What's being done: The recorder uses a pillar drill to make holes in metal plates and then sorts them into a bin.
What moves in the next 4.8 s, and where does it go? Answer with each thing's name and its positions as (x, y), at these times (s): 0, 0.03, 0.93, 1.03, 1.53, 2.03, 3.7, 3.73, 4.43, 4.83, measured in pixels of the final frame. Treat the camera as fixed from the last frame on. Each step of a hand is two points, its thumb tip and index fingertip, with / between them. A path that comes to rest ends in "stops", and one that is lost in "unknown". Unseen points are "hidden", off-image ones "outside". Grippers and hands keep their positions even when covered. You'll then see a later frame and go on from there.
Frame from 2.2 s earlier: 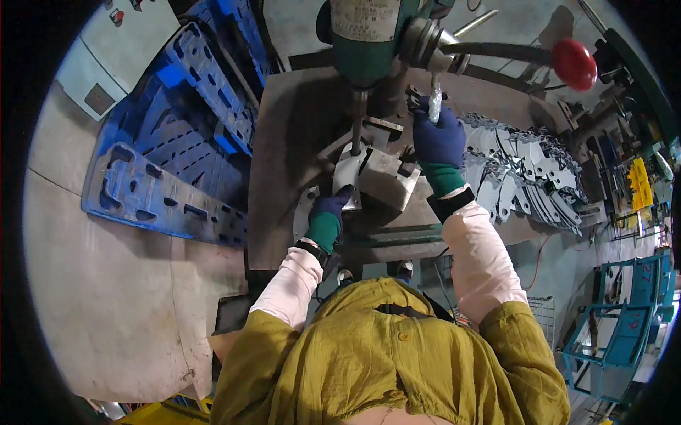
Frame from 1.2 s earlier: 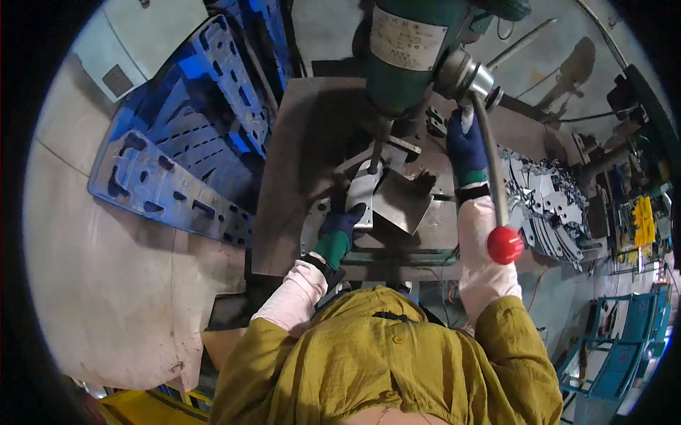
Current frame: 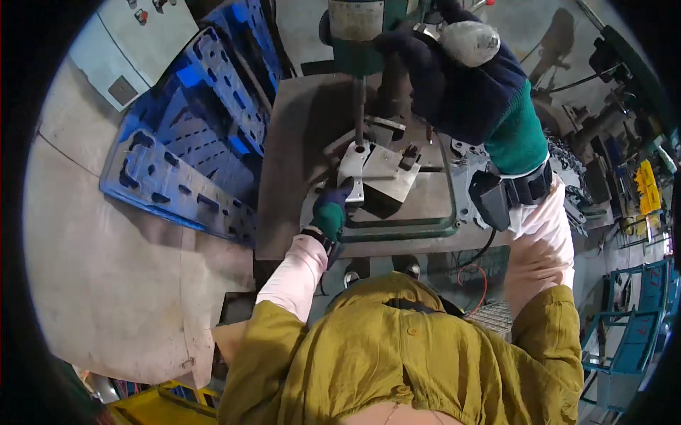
drill feed handle with white-wrapped grip: (460, 40) (464, 42) (441, 44) (441, 44) (441, 44) (441, 44) (486, 52) (487, 53) (434, 100) (439, 100)
curved metal plate: (352, 170) (354, 171) (315, 197) (314, 197) (311, 201) (314, 203) stops
curved metal plate: hidden hidden (493, 200) (493, 200) (494, 198) (494, 193) (357, 169) stops
left hand: (352, 178)/(352, 184) (351, 179)/(353, 186) (322, 218)/(300, 207) (327, 219)/(306, 207) (322, 223)/(299, 211) (318, 222)/(300, 209) (360, 181)/(363, 188) (360, 181)/(363, 188) (360, 184)/(352, 184) (359, 186)/(347, 181)
right hand: (456, 40)/(428, 25) (471, 37)/(432, 24) (499, 200)/(487, 205) (490, 210)/(497, 214) (461, 211)/(482, 200) (469, 205)/(478, 199) (473, 25)/(430, 23) (473, 28)/(431, 25) (410, 125)/(409, 112) (423, 112)/(429, 103)

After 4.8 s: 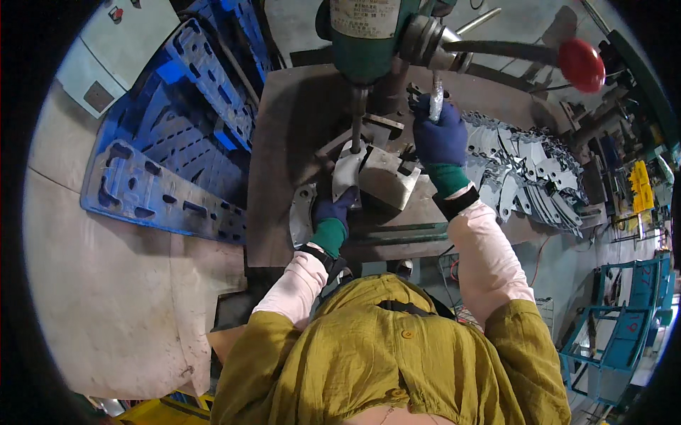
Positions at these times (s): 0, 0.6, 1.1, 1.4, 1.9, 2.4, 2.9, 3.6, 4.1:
drill feed handle with white-wrapped grip: (436, 98) (443, 96) (451, 64) (436, 76) (494, 66) (488, 57) stops
curved metal plate: (346, 173) (348, 176) (345, 174) (344, 176) (349, 170) (299, 209) (304, 198) (296, 207) (305, 213)
curved metal plate: hidden hidden hidden hidden hidden hidden (492, 199) (505, 193) (511, 195)
left hand: (349, 189)/(336, 183) (352, 196)/(333, 179) (353, 188)/(339, 178) (348, 186)/(340, 188) (348, 184)/(338, 182) (292, 222)/(288, 222) (308, 215)/(280, 211) (303, 226)/(278, 215) (387, 241)/(384, 234)
right hand: (420, 113)/(426, 102) (427, 107)/(437, 90) (445, 61)/(453, 59) (423, 92)/(428, 85) (491, 40)/(438, 37) (487, 175)/(473, 172) (482, 212)/(482, 213) (472, 222)/(496, 208) (490, 216)/(490, 208)

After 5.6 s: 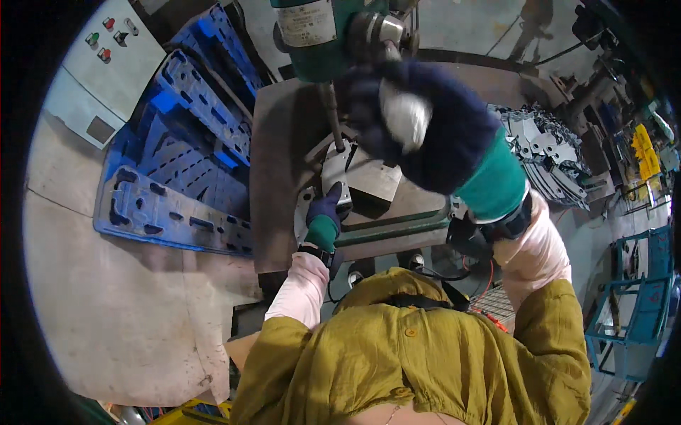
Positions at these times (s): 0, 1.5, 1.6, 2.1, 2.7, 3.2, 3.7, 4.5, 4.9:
drill feed handle with white-wrapped grip: (402, 106) (415, 84) (412, 82) (424, 54) (397, 117) (377, 34) stops
curved metal plate: (335, 174) (342, 175) (341, 176) (337, 174) (338, 176) (314, 200) (297, 217) (297, 209) (302, 210)
left hand: (334, 183)/(339, 193) (344, 189)/(336, 186) (344, 189)/(334, 184) (343, 182)/(333, 183) (334, 182)/(339, 188) (306, 218)/(309, 220) (291, 229)/(284, 231) (311, 224)/(283, 218) (309, 223)/(283, 217)
right hand: (409, 74)/(363, 74) (403, 106)/(407, 93) (401, 103)/(404, 90) (417, 56)/(426, 42) (391, 120)/(363, 126) (458, 69)/(413, 74) (496, 171)/(478, 178) (450, 195)/(476, 188) (452, 195)/(477, 185)

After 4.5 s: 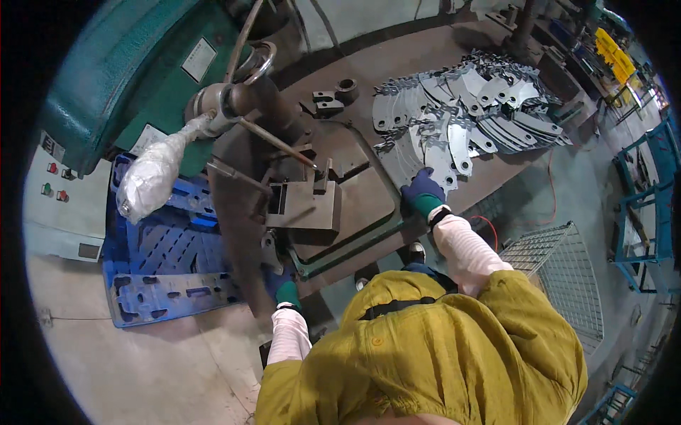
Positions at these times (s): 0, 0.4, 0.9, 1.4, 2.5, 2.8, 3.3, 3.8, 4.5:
drill feed handle with white-wrapped grip: (162, 165) (162, 165) (162, 165) (162, 165) (175, 145) (222, 211) (281, 135) (278, 127) (285, 105)
curved metal plate: (438, 165) (440, 164) (441, 165) (430, 167) (285, 212) (286, 213) (294, 206) (289, 212) (289, 210)
left hand: (288, 261)/(264, 264) (284, 263)/(261, 264) (282, 275)/(261, 271) (311, 255)/(335, 256) (289, 220)/(291, 221) (287, 220)/(289, 220) (300, 214)/(302, 214) (291, 220)/(294, 227) (290, 220)/(298, 222)
right hand: (406, 188)/(432, 169) (408, 187)/(433, 164) (425, 193)/(441, 183) (424, 200)/(423, 198) (173, 100)/(154, 138) (222, 169)/(208, 182) (291, 169)/(287, 156) (290, 142)/(293, 128) (302, 112)/(301, 95)

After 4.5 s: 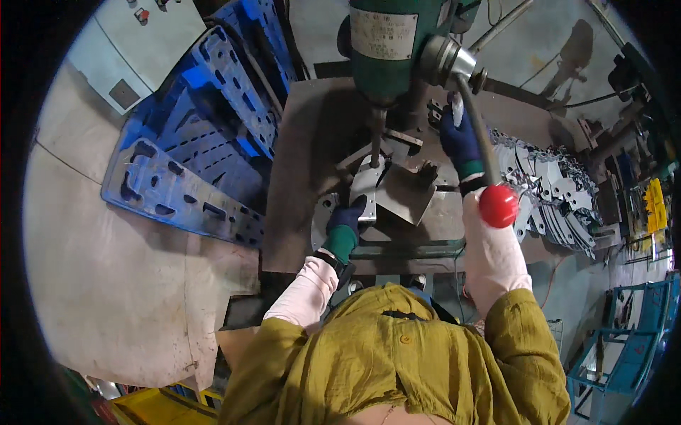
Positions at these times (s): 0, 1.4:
drill feed handle with white-wrapped grip: (458, 102) (440, 48)
curved metal plate: (365, 186) (312, 216)
left hand: (361, 196)/(361, 201) (304, 234)/(300, 234)
right hand: (446, 114)/(454, 100) (503, 164)/(478, 167)

